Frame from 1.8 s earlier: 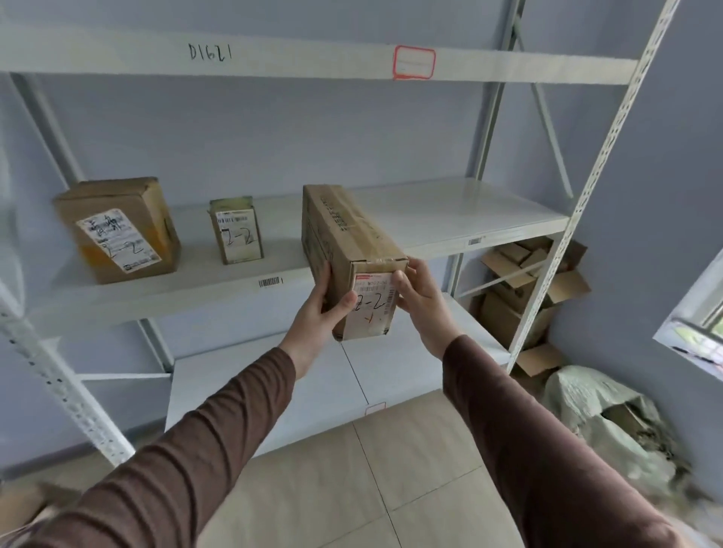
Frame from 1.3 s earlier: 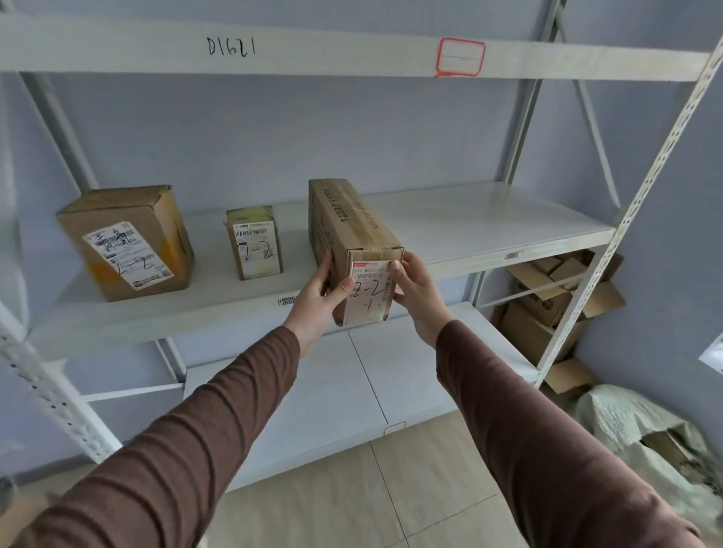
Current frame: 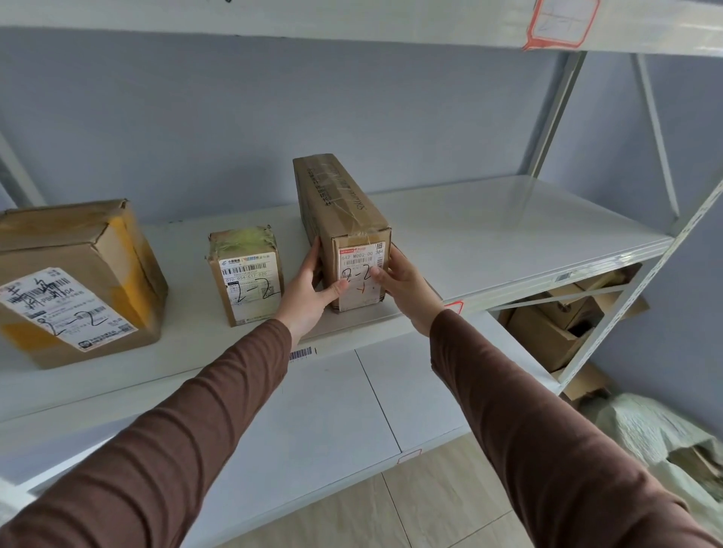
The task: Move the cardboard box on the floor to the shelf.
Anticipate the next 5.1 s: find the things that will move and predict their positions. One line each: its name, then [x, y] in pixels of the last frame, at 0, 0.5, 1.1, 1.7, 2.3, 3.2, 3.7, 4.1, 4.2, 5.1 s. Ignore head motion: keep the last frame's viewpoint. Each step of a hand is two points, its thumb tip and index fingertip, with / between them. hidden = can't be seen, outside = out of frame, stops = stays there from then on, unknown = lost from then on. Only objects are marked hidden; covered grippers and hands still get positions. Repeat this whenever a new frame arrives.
left hand: [349, 282]/[320, 237] [347, 280]/[323, 240] [347, 277]/[316, 240] [382, 374]/[356, 308] unknown
right hand: [373, 270]/[369, 254] [372, 271]/[368, 259] [370, 271]/[374, 250] [418, 362]/[457, 330] unknown

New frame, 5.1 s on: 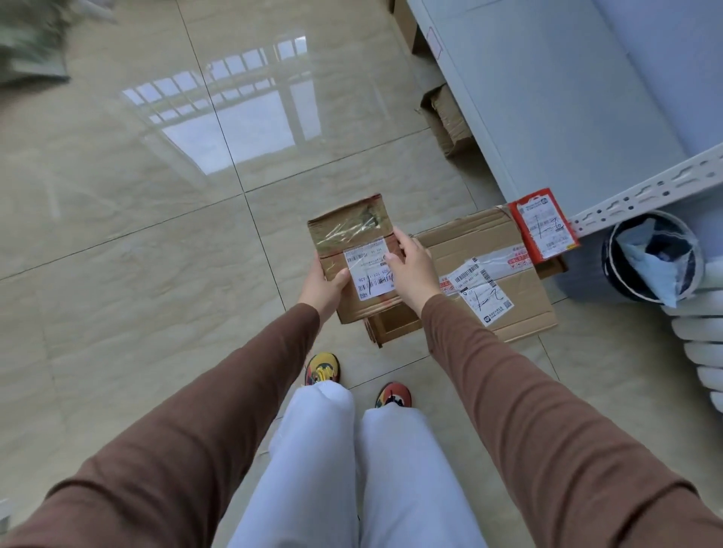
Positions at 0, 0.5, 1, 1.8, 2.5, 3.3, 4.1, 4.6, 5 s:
small cardboard box with olive-brown tape: [357, 256] outside hidden hidden hidden hidden hidden hidden hidden
left hand: [346, 269]/[332, 254] outside unknown
right hand: [391, 254]/[396, 229] outside unknown

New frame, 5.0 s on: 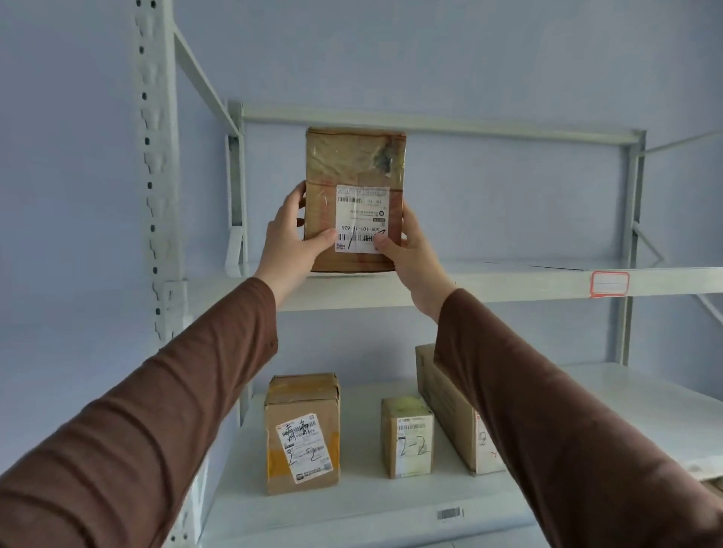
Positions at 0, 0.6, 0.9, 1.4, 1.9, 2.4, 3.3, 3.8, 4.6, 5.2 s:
small cardboard box with olive-brown tape: [354, 201] [315, 215] [312, 218] [311, 218] [310, 222] hidden hidden hidden hidden hidden
left hand: [338, 229]/[307, 183] [307, 241]/[282, 203] [303, 245]/[280, 210] [302, 246]/[268, 204] [432, 297]/[411, 244] outside unknown
right hand: [379, 240]/[388, 200] [340, 244]/[349, 219] [334, 244]/[347, 223] [338, 245]/[359, 222] [458, 309]/[484, 270] outside unknown

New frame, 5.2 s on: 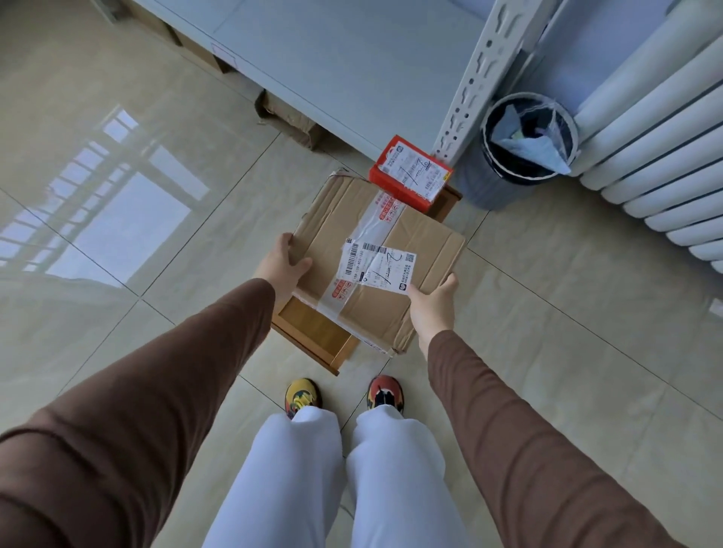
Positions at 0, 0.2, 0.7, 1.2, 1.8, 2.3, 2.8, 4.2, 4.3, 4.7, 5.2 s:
large cardboard box with white and red tape: [373, 261] [336, 215] hidden hidden hidden hidden hidden hidden hidden hidden hidden
left hand: [311, 256]/[295, 236] [244, 219]/[221, 193] unknown
right hand: [413, 285]/[452, 274] [388, 239]/[437, 214] unknown

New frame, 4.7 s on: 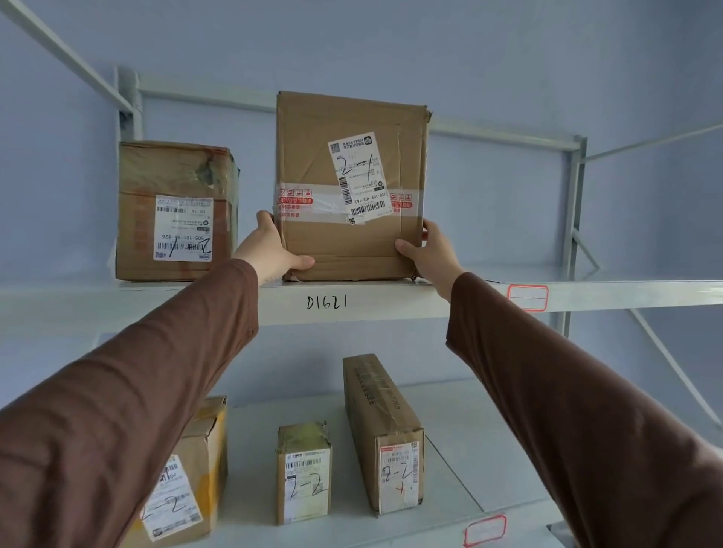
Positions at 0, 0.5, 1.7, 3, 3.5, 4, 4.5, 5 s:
left hand: [315, 259]/[272, 223] [317, 257]/[271, 212] [421, 299]/[375, 225] unknown
right hand: [396, 240]/[415, 223] [396, 242]/[424, 222] [465, 290]/[526, 251] unknown

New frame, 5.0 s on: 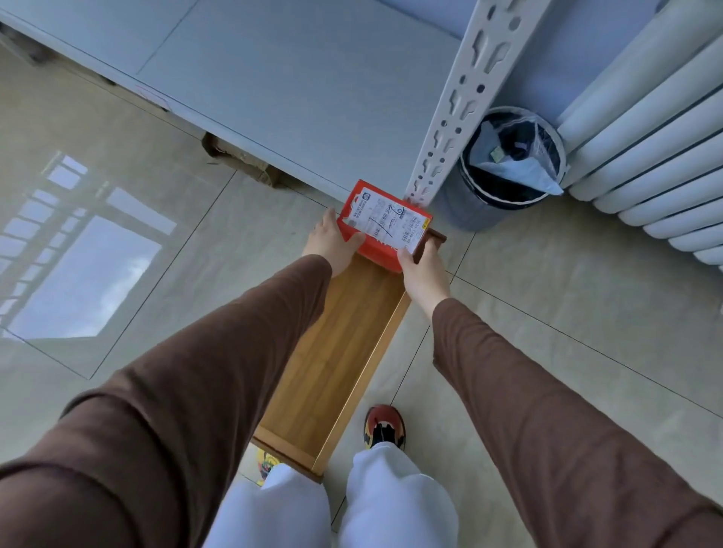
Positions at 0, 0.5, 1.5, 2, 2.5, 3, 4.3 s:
small red box with white label: [384, 224] [290, 162] hidden hidden hidden hidden hidden
left hand: [365, 229]/[337, 210] [261, 184]/[236, 173] unknown
right hand: [403, 248]/[416, 243] [327, 189]/[345, 162] unknown

